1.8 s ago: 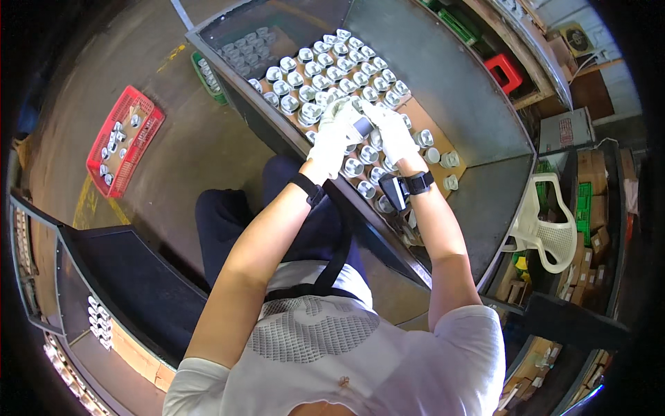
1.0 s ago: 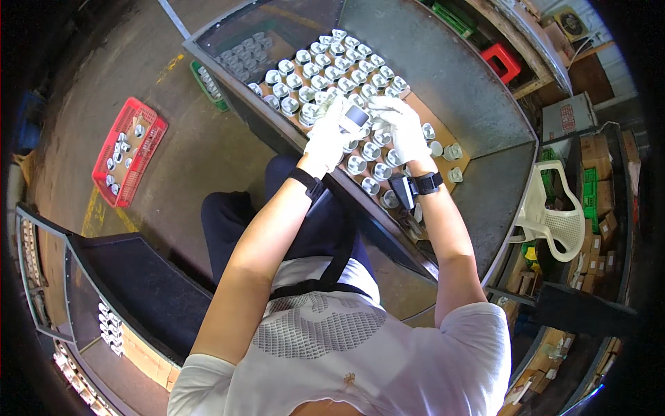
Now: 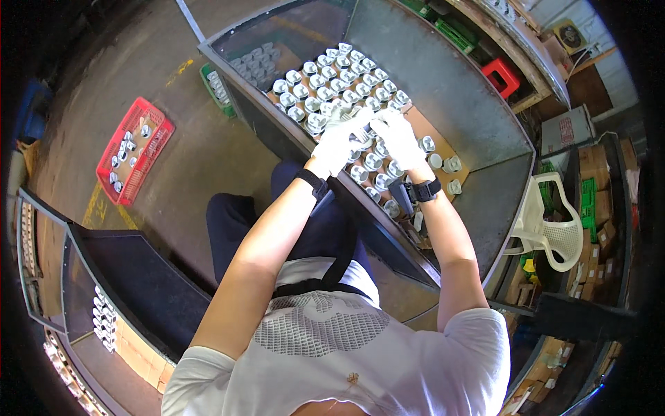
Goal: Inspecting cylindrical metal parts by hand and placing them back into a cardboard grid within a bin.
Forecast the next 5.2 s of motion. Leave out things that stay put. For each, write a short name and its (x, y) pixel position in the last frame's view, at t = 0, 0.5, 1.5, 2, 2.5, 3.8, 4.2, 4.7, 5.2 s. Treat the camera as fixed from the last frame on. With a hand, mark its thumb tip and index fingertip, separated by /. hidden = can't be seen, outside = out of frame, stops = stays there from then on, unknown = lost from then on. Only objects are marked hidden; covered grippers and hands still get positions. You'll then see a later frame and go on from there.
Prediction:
silver piston with dark skirt: (361, 127) (361, 123) (363, 124) (369, 130) (338, 102) (177, 83) (180, 82) stops
left hand: (368, 130)/(364, 108) (372, 141)/(365, 112) (377, 149)/(363, 106) (380, 150)/(371, 111) (353, 127)/(331, 79) (158, 70)/(175, 61) (158, 65)/(177, 55) stops
right hand: (374, 126)/(373, 118) (382, 128)/(379, 119) (382, 126)/(377, 121) (383, 112)/(374, 109) (363, 109)/(357, 106) (201, 83)/(202, 82) (201, 78)/(205, 79) stops

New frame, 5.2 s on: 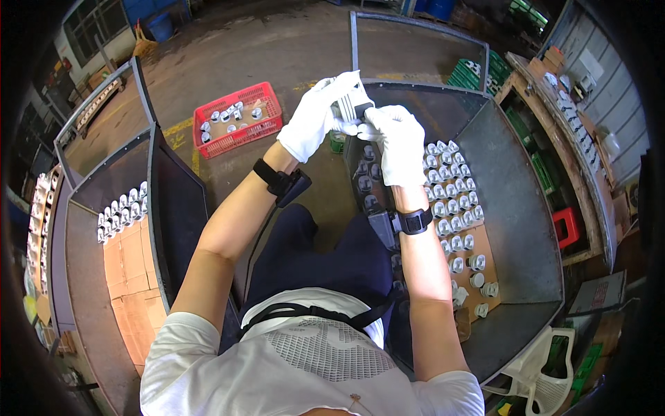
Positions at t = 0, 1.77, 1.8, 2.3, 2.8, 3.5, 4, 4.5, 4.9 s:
silver piston with dark skirt: (353, 103) (353, 108) (353, 108) (353, 111) (356, 116) (411, 150) (417, 153) (433, 167) (435, 171)
left hand: (345, 81)/(357, 79) (345, 85)/(357, 86) (345, 85)/(357, 86) (343, 87)/(358, 87) (348, 92)/(364, 96) (411, 168)/(413, 132) (418, 173)/(419, 137) (435, 186)/(437, 149) (436, 194)/(438, 151)
right hand: (372, 113)/(371, 117) (370, 117)/(371, 122) (371, 117)/(371, 122) (369, 120)/(370, 125) (378, 124)/(378, 125) (515, 222)/(510, 220) (499, 223)/(496, 221) (440, 175)/(442, 162) (446, 178)/(447, 164)

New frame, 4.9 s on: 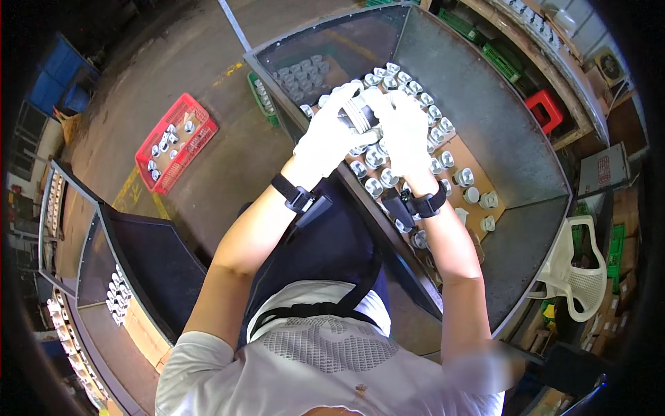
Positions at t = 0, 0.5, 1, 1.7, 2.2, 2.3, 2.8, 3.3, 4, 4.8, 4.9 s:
silver piston with dark skirt: (359, 113) (362, 112) (362, 116) (364, 139) (362, 143) (363, 145) (367, 144) (383, 143) (381, 138) (391, 135) (386, 138)
small flat gray deburring tool: hidden hidden hidden hidden hidden hidden hidden hidden hidden (444, 160) (423, 152)
left hand: (373, 139)/(355, 89) (373, 135)/(356, 93) (374, 138)/(361, 99) (368, 141)/(362, 122) (369, 142)/(356, 124) (368, 143)/(357, 124) (372, 146)/(361, 123) (397, 157)/(384, 132) (398, 155)/(378, 136) (402, 152)/(385, 118) (395, 156)/(387, 120)
right hand: (376, 116)/(370, 100) (383, 107)/(376, 93) (417, 116)/(408, 122) (469, 243)/(475, 247) (464, 248)/(463, 250) (463, 247)/(461, 251) (458, 245)/(458, 247) (451, 239)/(453, 237) (407, 194)/(409, 192) (440, 173)/(439, 161) (420, 163)/(425, 153)

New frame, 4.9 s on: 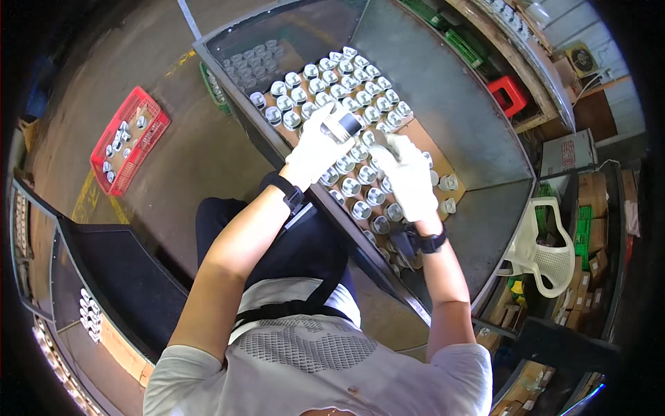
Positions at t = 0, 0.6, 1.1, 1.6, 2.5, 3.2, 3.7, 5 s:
small flat gray deburring tool: (381, 140) (358, 126) stops
left hand: (351, 144)/(342, 107) (348, 137)/(338, 107) (341, 127)/(339, 106) stops
right hand: (378, 152)/(383, 141) (359, 143)/(360, 130) stops

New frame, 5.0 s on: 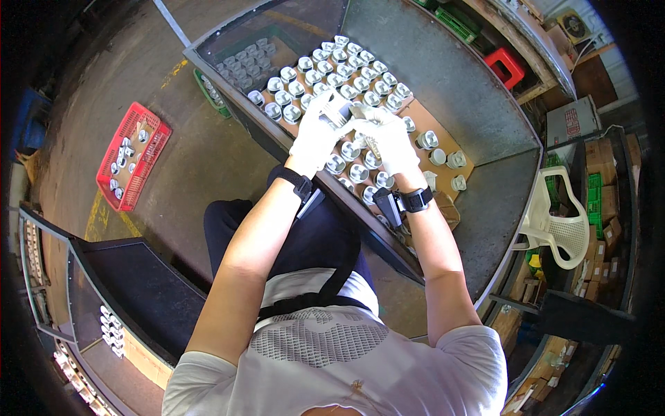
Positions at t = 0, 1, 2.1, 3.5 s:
small flat gray deburring tool: (356, 111) (356, 111) (426, 168) (354, 95)
left hand: (340, 112)/(338, 92) (343, 115)/(340, 94) (347, 127)/(342, 95) (327, 107)/(352, 104)
right hand: (357, 129)/(356, 116) (356, 126)/(355, 118) (421, 168)/(420, 173) (349, 82)/(360, 85)

